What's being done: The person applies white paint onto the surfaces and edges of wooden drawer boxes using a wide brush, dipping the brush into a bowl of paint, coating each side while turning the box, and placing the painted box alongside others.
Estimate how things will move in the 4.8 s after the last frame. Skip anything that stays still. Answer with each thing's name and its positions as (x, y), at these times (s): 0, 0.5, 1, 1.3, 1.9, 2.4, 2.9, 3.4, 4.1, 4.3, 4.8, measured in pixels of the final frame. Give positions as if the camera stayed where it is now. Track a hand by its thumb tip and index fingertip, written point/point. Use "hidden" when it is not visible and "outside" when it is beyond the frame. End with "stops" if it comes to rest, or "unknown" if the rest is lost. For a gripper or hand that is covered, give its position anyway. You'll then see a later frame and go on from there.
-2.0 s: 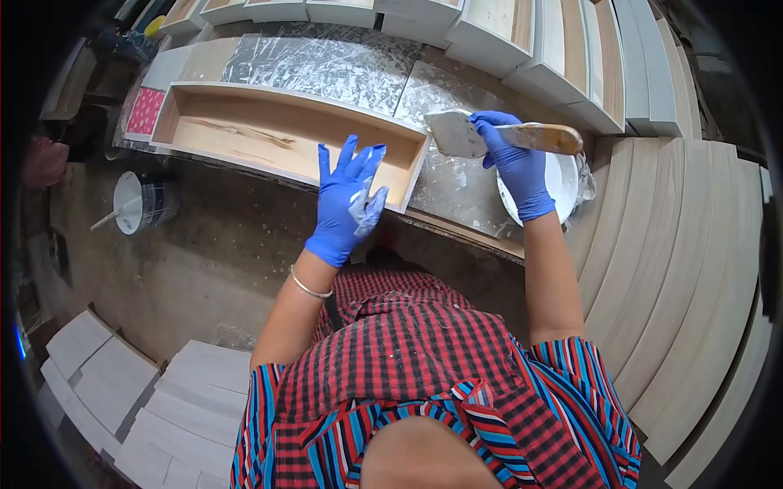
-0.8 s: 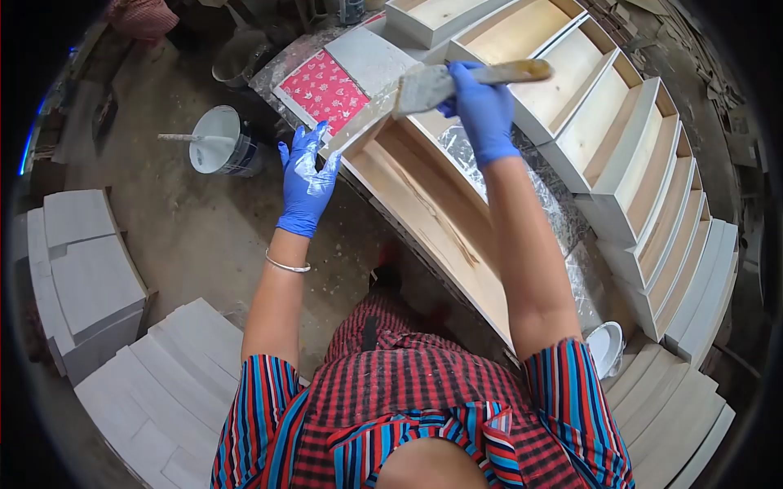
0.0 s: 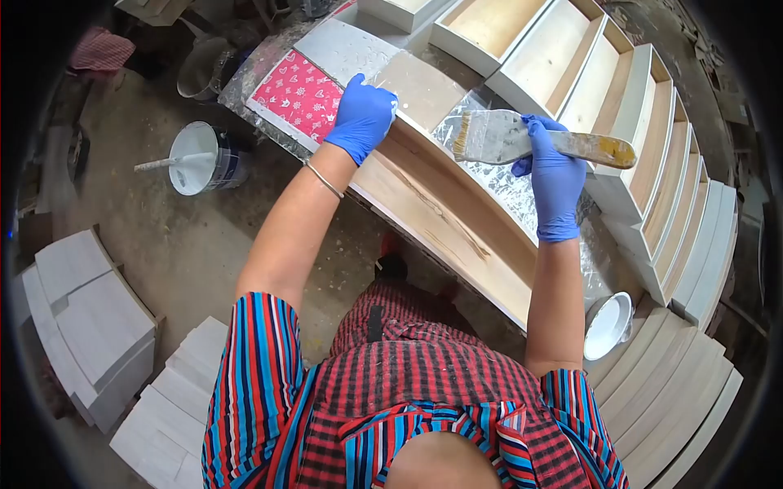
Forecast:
wide paint brush with wooden handle: (538, 142) (576, 195) (496, 176) (334, 104) (351, 79) (473, 89) (591, 229) (611, 305) (592, 342) (588, 347) (584, 351)
left hand: (389, 112)/(389, 103) (360, 113)/(358, 111) (296, 147)/(302, 135) (281, 199)/(283, 185) (274, 204)/(274, 190) (294, 200)/(303, 195) (347, 208)/(354, 198) (477, 259)/(478, 249) (565, 295)/(558, 278) (557, 287)/(557, 270) (560, 308)/(575, 296)
right hand: (536, 122)/(526, 121) (582, 181)/(574, 172) (486, 161)/(474, 156) (316, 114)/(325, 115) (332, 82)/(343, 84) (474, 72)/(469, 89) (590, 216)/(583, 215) (615, 297)/(610, 293) (594, 336)/(593, 330) (590, 341)/(589, 335) (585, 347)/(584, 340)

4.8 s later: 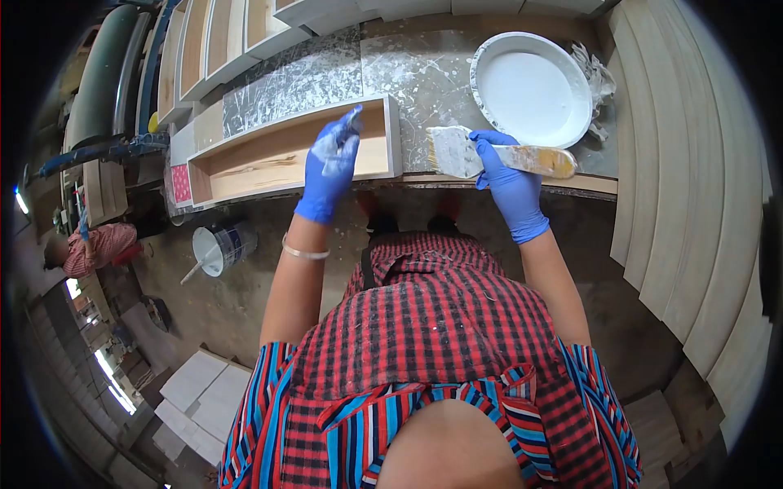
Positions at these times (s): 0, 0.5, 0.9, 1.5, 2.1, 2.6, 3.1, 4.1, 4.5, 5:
wide paint brush with wooden handle: (497, 155) (490, 164) (436, 211) (456, 209) (480, 190) (436, 159) (386, 111) (388, 49) (434, 78) (566, 87)
wooden drawer box with dark grain streak: (289, 153) (289, 153) (289, 153) (289, 153) (289, 153) (290, 152) (309, 161) (242, 166) (171, 67) outside
left hand: (360, 139)/(361, 109) (369, 189)/(380, 152) (347, 196)/(346, 164) (386, 203)/(388, 171) (318, 197)/(300, 161) (282, 188)/(258, 154) (202, 218)/(209, 216) (200, 298)/(203, 279) (185, 156)/(202, 141) (234, 31)/(248, 31)
right hand: (479, 147)/(474, 140) (468, 158)/(459, 150) (422, 208)/(415, 194) (439, 205)/(435, 192) (463, 181)/(459, 172) (426, 147)/(429, 138) (376, 92)/(383, 85) (385, 24)/(391, 18) (437, 53)/(434, 48) (571, 70)/(566, 63)

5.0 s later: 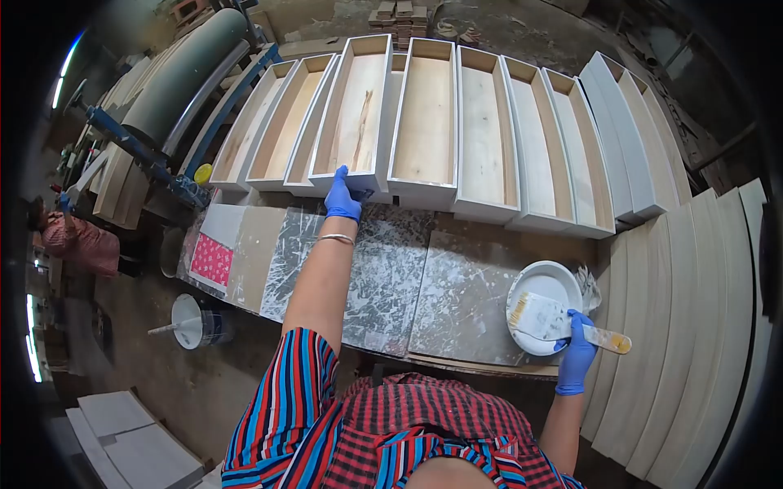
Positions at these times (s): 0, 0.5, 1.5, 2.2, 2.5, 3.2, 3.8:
wide paint brush with wooden handle: (568, 328) (571, 317) (570, 317) (620, 412) (620, 405) (560, 314) (595, 325)
wooden drawer box with dark grain streak: (357, 112) (370, 108) (373, 136) stops
plain wooden drawer box: (761, 293) (761, 293) (761, 293) hidden hidden (448, 301) (423, 296)
right hand: (574, 319)/(573, 312) (579, 309)/(577, 303) (577, 312)/(574, 304) (625, 407)/(622, 400) (625, 400)/(624, 393) (555, 308)/(555, 307) (589, 312)/(587, 312)

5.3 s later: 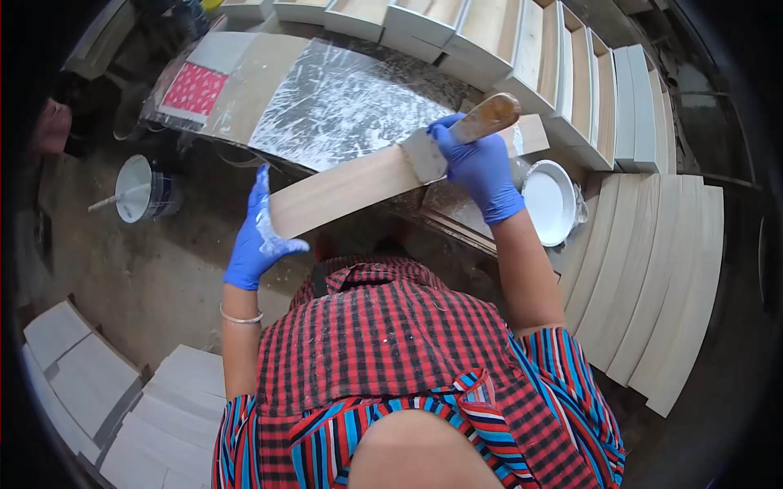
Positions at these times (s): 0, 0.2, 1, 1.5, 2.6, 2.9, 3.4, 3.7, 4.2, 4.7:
wide paint brush with wooden handle: (453, 137) (416, 154) (387, 156) (334, 146) (285, 144) (298, 150) (338, 181) (452, 149) (560, 140) (522, 124)
plain wooden drawer box: (410, 167) (392, 171) (380, 175) (369, 174) (368, 174) (368, 173) (373, 174) (392, 167) (405, 163) (396, 165)
left hand: (309, 247)/(266, 168) (304, 241)/(261, 174) (296, 230)/(270, 178) (293, 220)/(269, 176) (294, 222)/(269, 175) (293, 220)/(268, 174) (291, 218)/(266, 173) (293, 222)/(270, 177) (279, 231)/(259, 185) (275, 233)/(259, 184)
right hand: (437, 136)/(437, 136) (391, 147)/(391, 145) (361, 160)/(372, 151) (296, 159)/(307, 144) (258, 149)/(265, 141) (268, 158)/(275, 150) (312, 181)/(315, 168) (437, 138)/(434, 134) (557, 127)/(550, 124) (510, 129)/(507, 121)

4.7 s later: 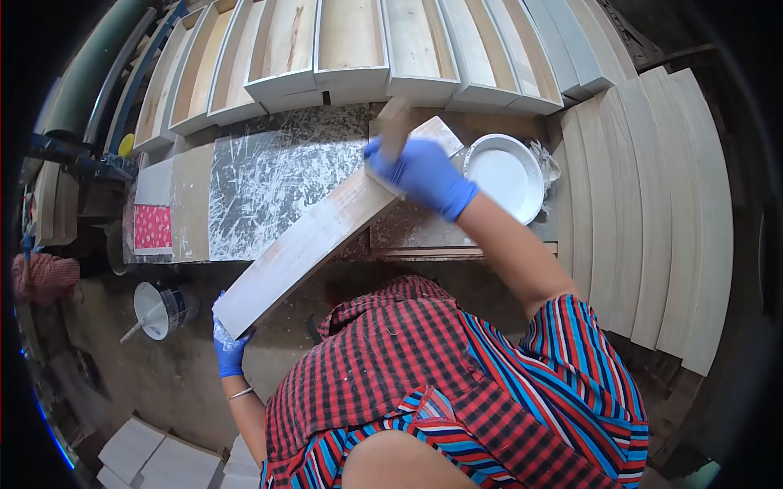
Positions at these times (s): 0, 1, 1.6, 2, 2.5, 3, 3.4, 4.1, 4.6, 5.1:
wide paint brush with wooden handle: (390, 144) (401, 178) (485, 103) (467, 88) (478, 69) (423, 150) (473, 113) (448, 111) (237, 269) (175, 340)
plain wooden drawer box: (333, 220) (334, 218) (336, 215) (336, 217) (337, 217) (335, 217) (338, 217) (326, 225) (280, 266) (286, 268)
right hand: (377, 161)/(374, 151) (402, 165)/(397, 154) (472, 96)/(469, 95) (456, 85)/(458, 84) (460, 67)/(459, 69) (410, 150)/(411, 142) (448, 106)/(443, 107) (419, 107)/(425, 107) (223, 280)/(223, 272) (182, 355)/(188, 343)

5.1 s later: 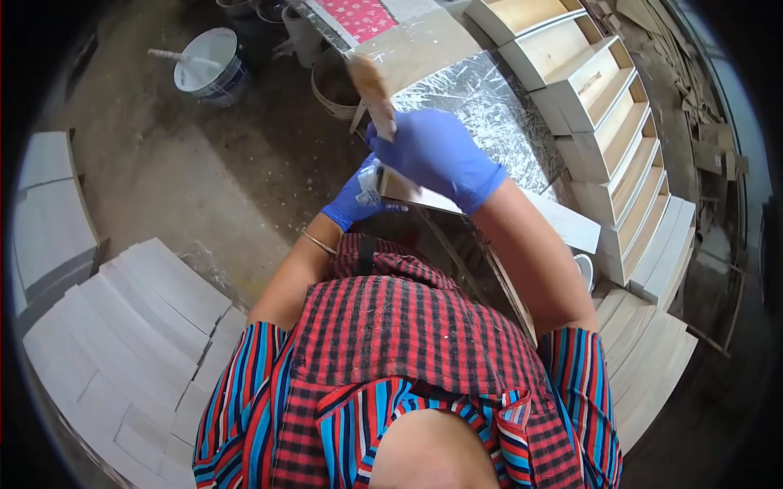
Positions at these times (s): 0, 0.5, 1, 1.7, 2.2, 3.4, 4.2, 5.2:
wide paint brush with wooden handle: (384, 122) (405, 68) (598, 230) (544, 190) (572, 235) (573, 258) (619, 250) (610, 226)
plain wooden drawer box: (502, 208) (501, 201) (514, 205) (519, 207) stops
left hand: (401, 207)/(394, 160) (421, 205)/(407, 143) (427, 209)/(434, 148) unknown
right hand: (374, 145)/(387, 144) (394, 85)/(400, 86) (592, 213)/(587, 209) (541, 184)/(535, 179) (576, 230)/(572, 222) (571, 255)/(572, 245) (612, 239)/(609, 234) (614, 218)/(605, 211)

